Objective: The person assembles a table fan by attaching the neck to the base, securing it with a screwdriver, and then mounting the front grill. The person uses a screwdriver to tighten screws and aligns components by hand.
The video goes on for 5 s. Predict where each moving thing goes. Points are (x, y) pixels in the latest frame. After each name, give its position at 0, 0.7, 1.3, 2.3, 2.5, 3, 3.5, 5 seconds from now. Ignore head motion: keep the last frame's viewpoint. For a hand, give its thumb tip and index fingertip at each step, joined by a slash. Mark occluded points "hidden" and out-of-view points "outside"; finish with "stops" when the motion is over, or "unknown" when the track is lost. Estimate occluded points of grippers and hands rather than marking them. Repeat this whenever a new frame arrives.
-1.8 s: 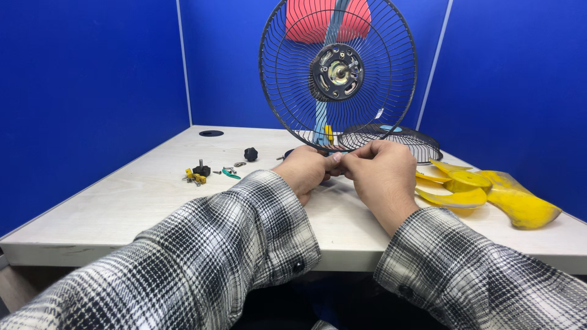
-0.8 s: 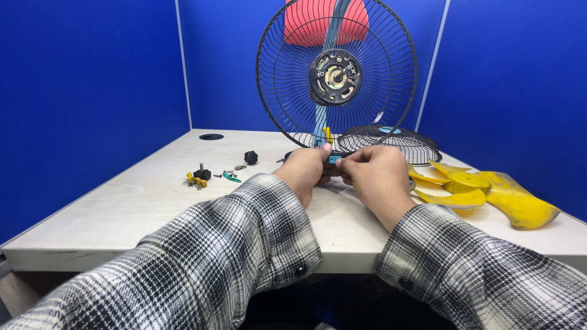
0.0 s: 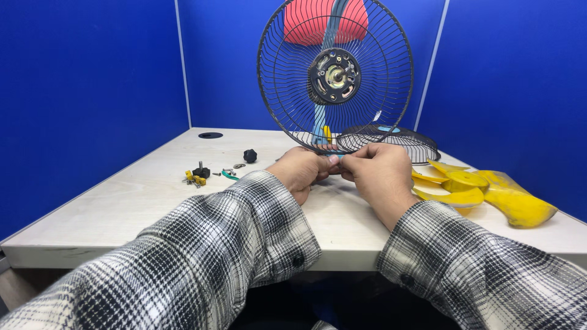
small blue plastic clip: (338, 159) (366, 169) (359, 157) (350, 157) (346, 155) (340, 155) (338, 156) (343, 155)
left hand: (336, 158)/(339, 160) (332, 145)/(339, 154) (332, 147)/(337, 160) (342, 156)/(342, 160) (339, 158)/(337, 161) (337, 159)/(336, 160) (334, 158)/(332, 158) (339, 151)/(337, 162)
right hand: (343, 158)/(345, 164) (370, 154)/(366, 160) (362, 142)/(357, 151) (356, 145)/(354, 153) (357, 156)/(353, 154) (345, 156)/(346, 152) (343, 159)/(345, 155) (344, 158)/(346, 159)

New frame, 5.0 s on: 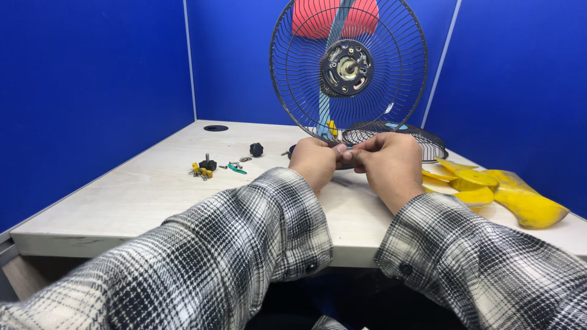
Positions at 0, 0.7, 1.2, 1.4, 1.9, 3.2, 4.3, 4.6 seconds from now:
red and black screwdriver: hidden (416, 179) (416, 179) (416, 179) hidden (421, 155) (419, 162) (420, 164)
right hand: (349, 152)/(352, 153) (346, 148)/(353, 151) (348, 148)/(356, 160) (357, 150)/(358, 157) (355, 152)/(360, 162) (433, 149)/(451, 141) (427, 161)/(454, 152) (428, 160)/(452, 153)

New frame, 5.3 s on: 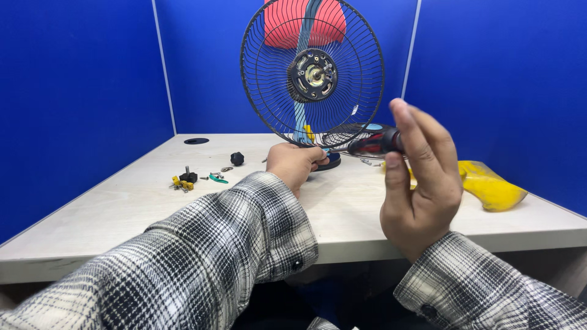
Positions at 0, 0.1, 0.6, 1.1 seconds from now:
right hand: (384, 149)/(396, 112) (381, 146)/(409, 116) (368, 143)/(412, 127) (358, 159)/(401, 138)

